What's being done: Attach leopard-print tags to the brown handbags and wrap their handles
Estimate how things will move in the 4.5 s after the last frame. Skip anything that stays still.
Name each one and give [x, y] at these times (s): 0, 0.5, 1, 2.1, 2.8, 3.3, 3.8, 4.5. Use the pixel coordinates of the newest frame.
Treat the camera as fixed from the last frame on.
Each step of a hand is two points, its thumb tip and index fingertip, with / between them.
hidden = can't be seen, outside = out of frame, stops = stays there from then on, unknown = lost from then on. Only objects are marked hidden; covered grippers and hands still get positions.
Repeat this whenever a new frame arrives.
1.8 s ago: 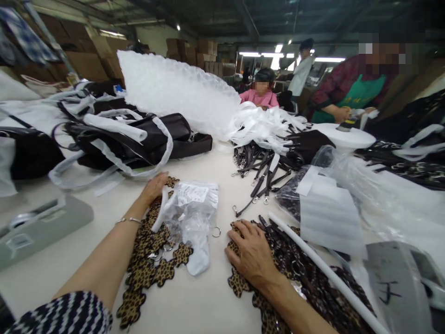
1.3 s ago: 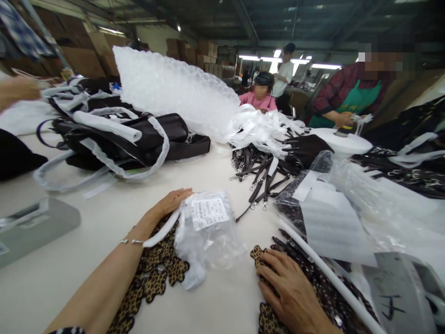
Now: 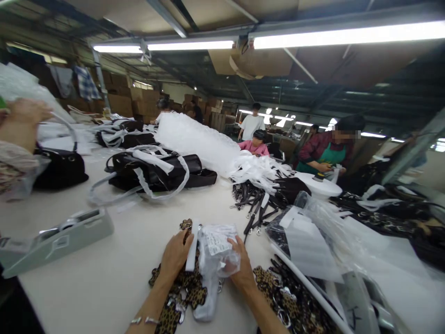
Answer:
pile of leopard-print flower tags: [177, 286] [174, 281] [176, 269] stops
pile of leopard tags with dark straps: [289, 299] [289, 299] outside outside outside outside stops
clear bag of dark small parts: [285, 234] [285, 234] [285, 234] [285, 234] [285, 234] [285, 234] [285, 234] [294, 236]
left hand: [191, 235]/[189, 231] [161, 282]/[157, 256] [194, 291]/[178, 261] [286, 306]/[264, 268] [322, 332]/[297, 294] [266, 317]/[262, 292] [266, 321]/[264, 294] [259, 316]/[263, 292]
right hand: [226, 257]/[228, 240] [242, 314]/[246, 270] outside/[260, 321] outside outside outside [286, 254]/[286, 236] [317, 237]/[314, 236]

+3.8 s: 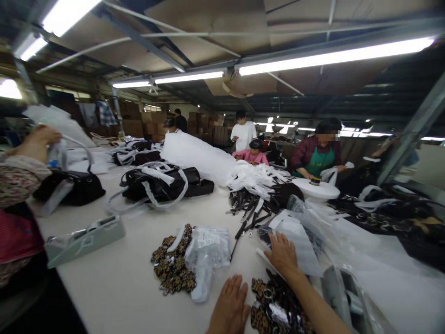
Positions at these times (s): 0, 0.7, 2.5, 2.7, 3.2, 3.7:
clear bag of dark small parts: [282, 232] [284, 237] [230, 178] [208, 214] [204, 220] [204, 222]
left hand: [249, 307]/[248, 285] [245, 305]/[249, 284] [252, 308]/[248, 284] [252, 309]/[248, 285] [244, 306]/[247, 286] [243, 300]/[247, 283]
right hand: [270, 251]/[271, 235] [299, 234]/[297, 234] [253, 147]/[249, 149] [216, 207]/[217, 212] [210, 223]/[222, 215] [238, 246]/[238, 236]

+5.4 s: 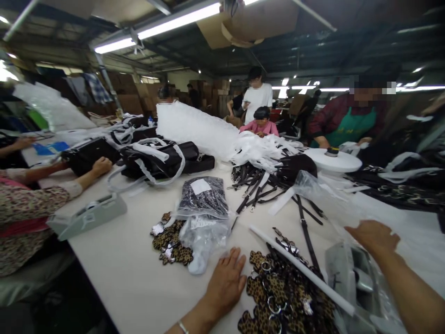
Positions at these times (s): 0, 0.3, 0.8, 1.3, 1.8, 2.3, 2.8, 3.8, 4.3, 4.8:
pile of leopard tags with dark straps: [285, 297] [285, 297] [285, 297] [284, 318] [297, 304] [289, 306] stops
small clear labeled plastic bag: [204, 237] [204, 237] [204, 237] [204, 237] [204, 237] [204, 237] [208, 233] [212, 227] [211, 230] [208, 229]
large empty clear plastic bag: [325, 202] [323, 191] [251, 207] stops
left hand: [244, 277]/[246, 257] [244, 276]/[246, 257] [243, 277]/[245, 259] [240, 272]/[242, 253] [205, 308]/[216, 298] [198, 258]/[199, 236] [206, 234]/[208, 227] [199, 260]/[204, 251] [207, 260]/[213, 258] [220, 251]/[223, 243]

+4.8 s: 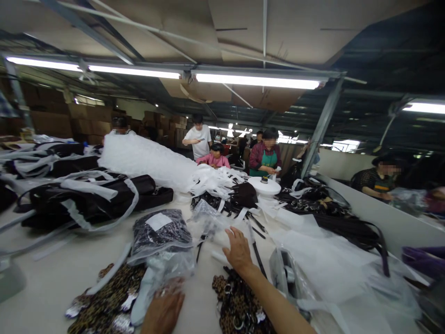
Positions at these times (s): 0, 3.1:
right hand: [227, 248]/[226, 230] [274, 161]/[278, 159]

